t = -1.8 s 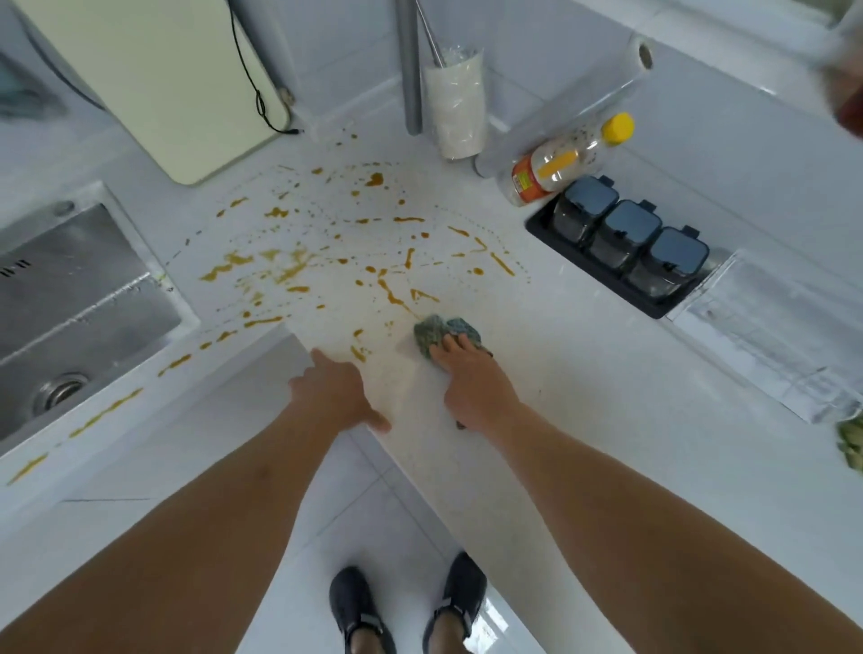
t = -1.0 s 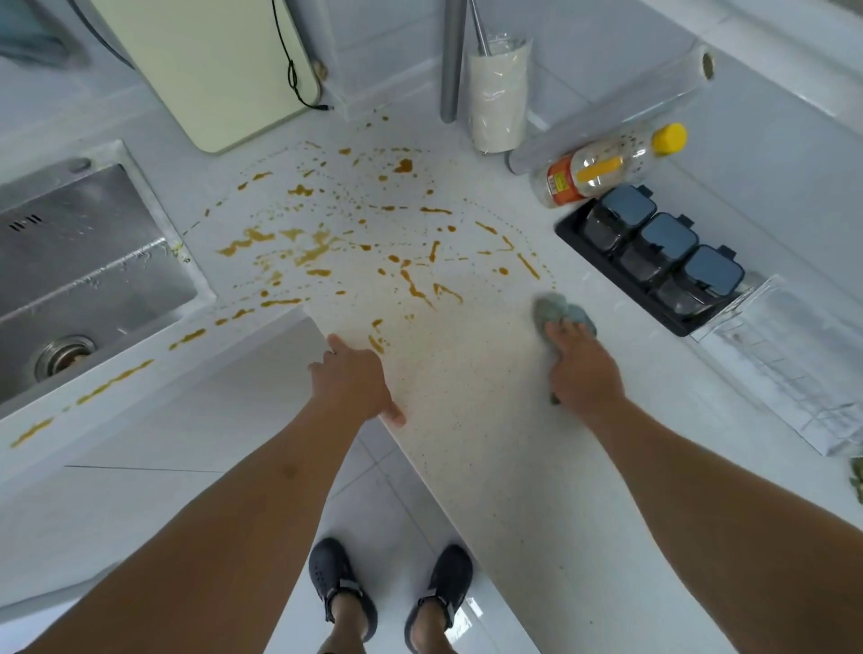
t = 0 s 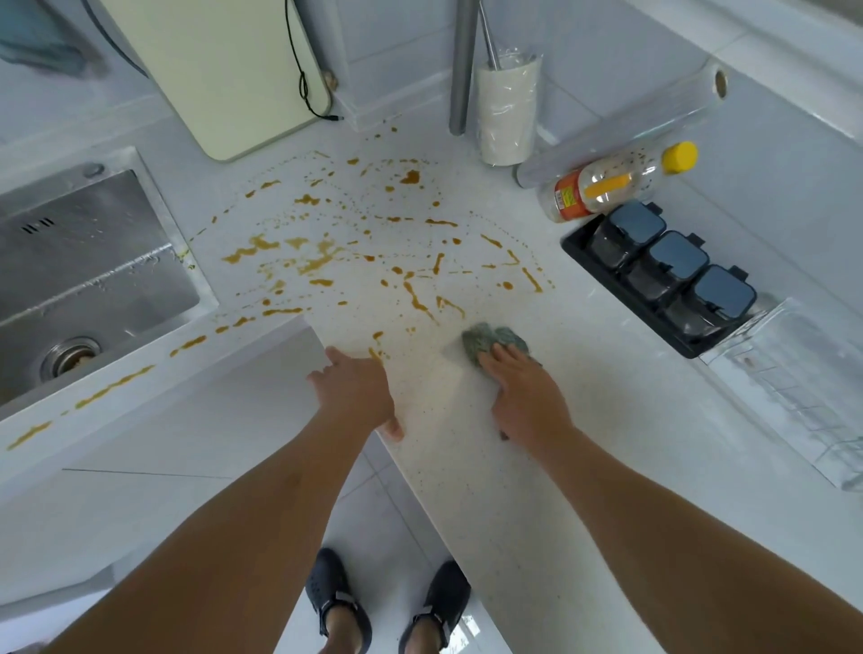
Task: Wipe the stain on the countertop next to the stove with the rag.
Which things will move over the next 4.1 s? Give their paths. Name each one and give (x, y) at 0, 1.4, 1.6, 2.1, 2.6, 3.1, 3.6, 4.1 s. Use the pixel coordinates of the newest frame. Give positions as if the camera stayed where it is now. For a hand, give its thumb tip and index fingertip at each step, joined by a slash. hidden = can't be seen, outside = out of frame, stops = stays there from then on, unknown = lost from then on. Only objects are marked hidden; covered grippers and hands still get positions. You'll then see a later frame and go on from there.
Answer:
blue-green textured rag: (492, 345) (567, 296) (473, 298) (477, 284) (512, 301) (359, 328) (447, 307) (542, 327)
left hand: (410, 439)/(363, 382) (407, 437)/(364, 390) (406, 437)/(363, 391) (408, 434)/(363, 390) (401, 433)/(349, 378) (392, 424)/(356, 360) (381, 423)/(337, 353) (368, 427)/(341, 362)
right hand: (508, 388)/(489, 345) (573, 340)/(566, 299) (482, 343)/(460, 295) (474, 323)/(465, 283) (519, 351)/(508, 305) (359, 389)/(357, 358) (434, 347)/(435, 316) (515, 370)/(527, 339)

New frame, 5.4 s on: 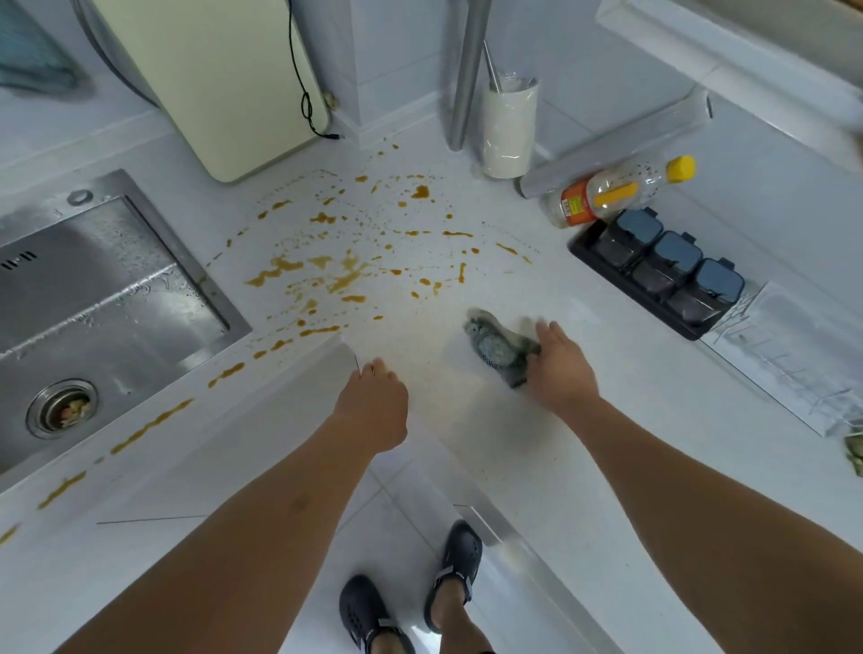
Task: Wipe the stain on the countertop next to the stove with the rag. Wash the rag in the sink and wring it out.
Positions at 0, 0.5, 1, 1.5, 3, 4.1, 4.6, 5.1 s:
blue-green textured rag: (499, 347) (412, 351) (602, 314) (579, 362) outside (195, 364) outside outside
left hand: (394, 412)/(383, 376) (406, 416)/(392, 374) (465, 406)/(414, 376) (462, 409)/(418, 384) (615, 589)/(618, 495) (127, 341)/(142, 337) outside outside
right hand: (540, 356)/(541, 329) (436, 377)/(421, 341) (608, 350)/(605, 316) (594, 404)/(588, 366) outside (224, 370)/(197, 356) outside outside

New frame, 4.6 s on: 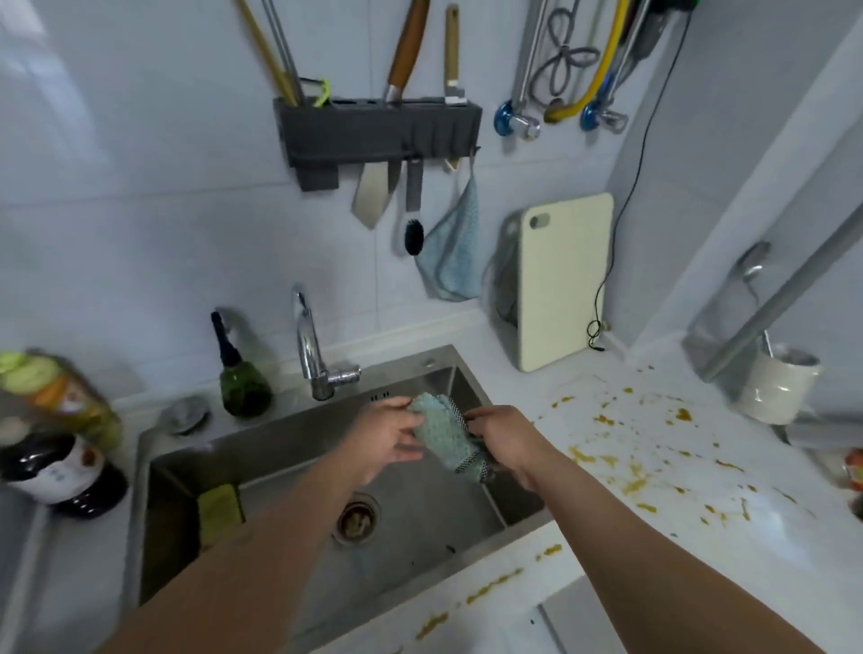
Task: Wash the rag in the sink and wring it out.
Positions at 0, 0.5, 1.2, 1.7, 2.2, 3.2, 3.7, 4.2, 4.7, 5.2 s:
blue-green textured rag: (448, 436) (327, 440) (334, 440) (321, 442) (323, 419) (307, 424) (342, 408) (315, 431) (318, 438) (308, 449)
left hand: (419, 425)/(424, 413) (311, 416)/(314, 419) (321, 422)/(316, 416) (309, 424)/(305, 433) (316, 387)/(342, 399) (294, 401)/(306, 418) (342, 400)/(349, 403) (291, 411)/(290, 413) (324, 422)/(325, 414) (298, 411)/(321, 412)
right hand: (474, 433)/(456, 427) (393, 399)/(381, 392) (364, 404)/(346, 396) (339, 405)/(320, 411) (326, 409)/(314, 410) (300, 397)/(295, 393) (385, 396)/(370, 397) (317, 422)/(306, 438) (317, 410)/(301, 420) (289, 408)/(291, 419)

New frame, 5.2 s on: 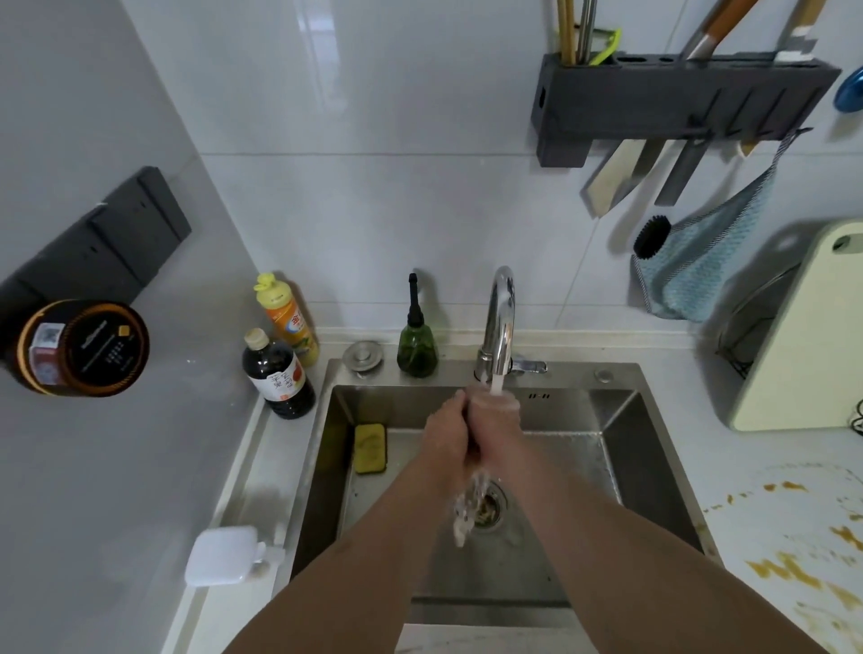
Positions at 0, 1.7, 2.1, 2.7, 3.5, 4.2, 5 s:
blue-green textured rag: (471, 438) hidden (474, 442) (488, 443) (558, 436) (572, 422) (589, 420)
left hand: (471, 398)/(492, 406) (491, 396)/(502, 413) (472, 412)/(493, 424) (480, 423)/(492, 429) (541, 432)/(524, 413) (568, 427)/(580, 417) (582, 422)/(571, 437)
right hand: (462, 392)/(461, 402) (505, 401)/(486, 425) (471, 411)/(470, 427) (538, 375)/(534, 378) (555, 419)/(551, 410) (572, 401)/(572, 385) (570, 394)/(563, 386)

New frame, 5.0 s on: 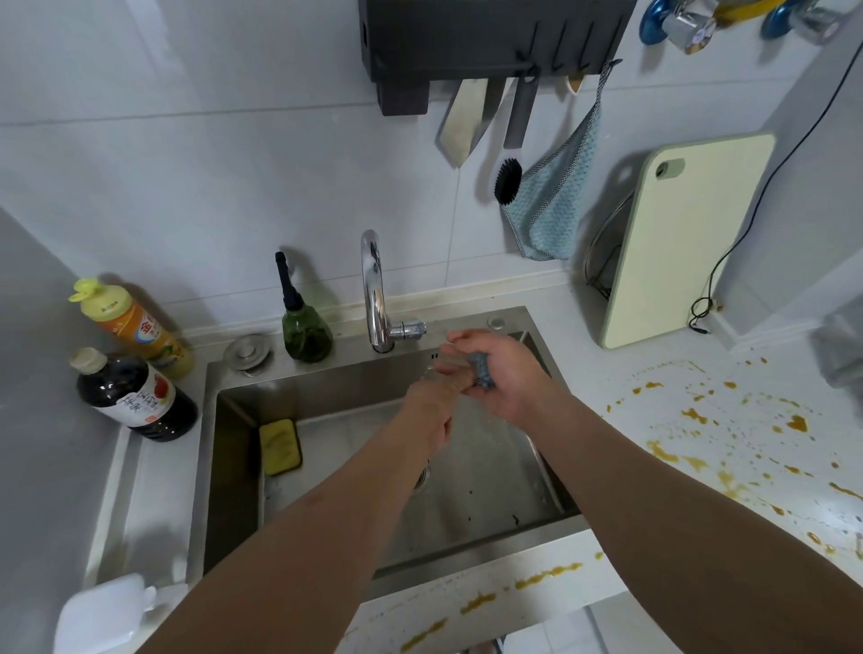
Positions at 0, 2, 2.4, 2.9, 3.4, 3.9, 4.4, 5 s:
blue-green textured rag: (476, 369) hidden (465, 372) (443, 387) (413, 400) (415, 417) (482, 438) (439, 422)
left hand: (472, 373)/(464, 389) (535, 289)/(507, 318) (459, 372)/(451, 375) (457, 395)/(439, 388) (390, 421)/(392, 405) (399, 409)/(405, 409) (427, 440)/(435, 369) (399, 351)/(492, 393)
right hand: (454, 349)/(448, 342) (503, 292)/(481, 308) (479, 325)/(477, 326) (453, 359)/(453, 363) (435, 370)/(428, 373) (440, 424)/(436, 403) (482, 360)/(476, 357) (476, 384)/(443, 408)

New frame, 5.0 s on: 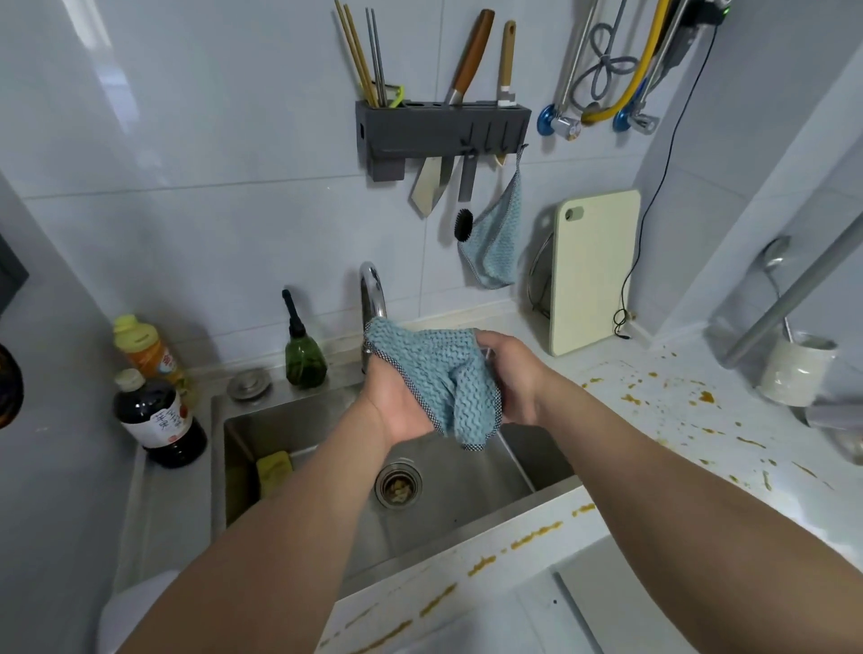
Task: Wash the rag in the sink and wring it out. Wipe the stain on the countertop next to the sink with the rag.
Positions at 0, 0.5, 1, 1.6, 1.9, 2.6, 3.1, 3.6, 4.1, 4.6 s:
blue-green textured rag: (440, 378) (454, 393) (543, 380) (726, 435) (754, 457) outside outside outside outside (843, 591)
left hand: (407, 328)/(475, 351) (418, 396)/(411, 390) (520, 399)/(469, 382) (693, 410)/(683, 423) (758, 470)/(758, 465) (744, 559)/(733, 567) (756, 568)/(730, 567) (770, 569)/(706, 560) (792, 596)/(753, 570) (790, 586)/(726, 565)
right hand: (464, 346)/(441, 370) (501, 369)/(508, 353) (632, 356)/(633, 357) (785, 386)/(791, 390) (753, 480)/(767, 447) (838, 639)/(837, 624) outside outside outside (849, 628)/(817, 600)

